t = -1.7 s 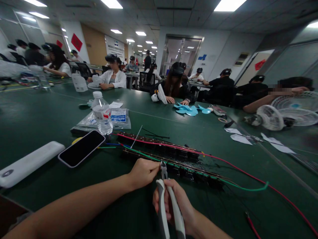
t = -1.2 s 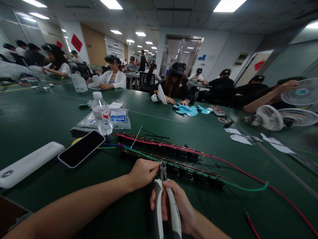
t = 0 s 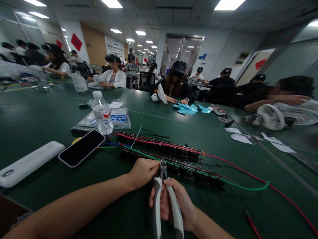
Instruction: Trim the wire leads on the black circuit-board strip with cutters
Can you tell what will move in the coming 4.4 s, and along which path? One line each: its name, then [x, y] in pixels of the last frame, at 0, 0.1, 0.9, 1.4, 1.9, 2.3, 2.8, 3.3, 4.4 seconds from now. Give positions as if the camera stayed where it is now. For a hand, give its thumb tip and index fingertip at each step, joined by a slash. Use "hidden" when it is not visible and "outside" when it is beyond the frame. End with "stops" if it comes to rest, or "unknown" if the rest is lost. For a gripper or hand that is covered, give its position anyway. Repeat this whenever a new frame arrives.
right hand: [162, 178]/[151, 193] [163, 178]/[152, 194] [163, 179]/[154, 195] [164, 179]/[153, 193] [163, 179]/[153, 194] [163, 178]/[155, 195] [163, 178]/[157, 196] [161, 177]/[155, 195] [164, 177]/[161, 198]

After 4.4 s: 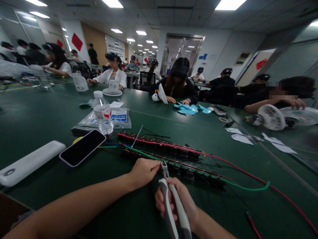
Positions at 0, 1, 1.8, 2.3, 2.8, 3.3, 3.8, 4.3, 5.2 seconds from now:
right hand: [165, 177]/[162, 198] [165, 178]/[153, 194] [164, 177]/[155, 195] [164, 178]/[153, 194] stops

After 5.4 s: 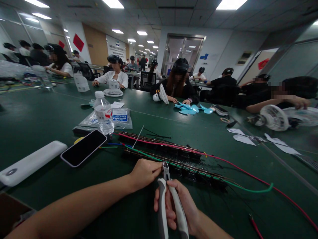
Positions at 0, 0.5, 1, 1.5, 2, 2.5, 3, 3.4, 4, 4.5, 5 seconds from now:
right hand: [167, 179]/[155, 195] [166, 179]/[156, 194] [166, 178]/[156, 195] [166, 178]/[158, 197] [166, 178]/[157, 194] [166, 178]/[154, 193] [166, 178]/[157, 195] [166, 179]/[156, 194] [167, 179]/[157, 195] [167, 178]/[158, 196] [165, 178]/[162, 200]

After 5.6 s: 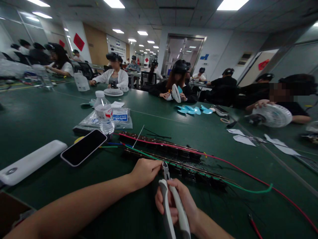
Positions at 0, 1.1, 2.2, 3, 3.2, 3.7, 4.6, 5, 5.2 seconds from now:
grey and white handled cutters: [171, 195] [174, 195] [175, 182] [173, 182] stops
left hand: [161, 165]/[160, 171] [161, 163]/[164, 165] [155, 160]/[166, 154] [157, 162]/[166, 162] [157, 160]/[166, 161] [156, 160]/[165, 161] [159, 170]/[159, 170] stops
right hand: [167, 179]/[161, 197] [171, 186]/[164, 194] [181, 188]/[177, 175] [178, 185]/[175, 175] [179, 185]/[177, 179] [180, 186]/[176, 173] stops

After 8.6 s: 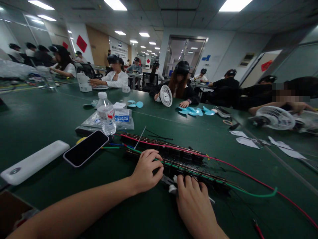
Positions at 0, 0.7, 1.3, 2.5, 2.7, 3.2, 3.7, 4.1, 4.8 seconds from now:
grey and white handled cutters: [174, 186] [174, 186] [174, 186] [175, 184] [175, 183] [179, 186] [182, 182] stops
left hand: [162, 168]/[164, 169] [160, 168]/[161, 171] [157, 169]/[157, 173] [157, 171]/[155, 175] [158, 170]/[157, 173] [161, 165]/[165, 165] stops
right hand: [183, 188]/[179, 178] [182, 188]/[179, 179] [182, 188]/[179, 179] [180, 191]/[179, 177] [182, 191]/[180, 180] [185, 192]/[183, 182] [186, 191]/[183, 177] [187, 190]/[183, 175] [188, 190]/[184, 182]

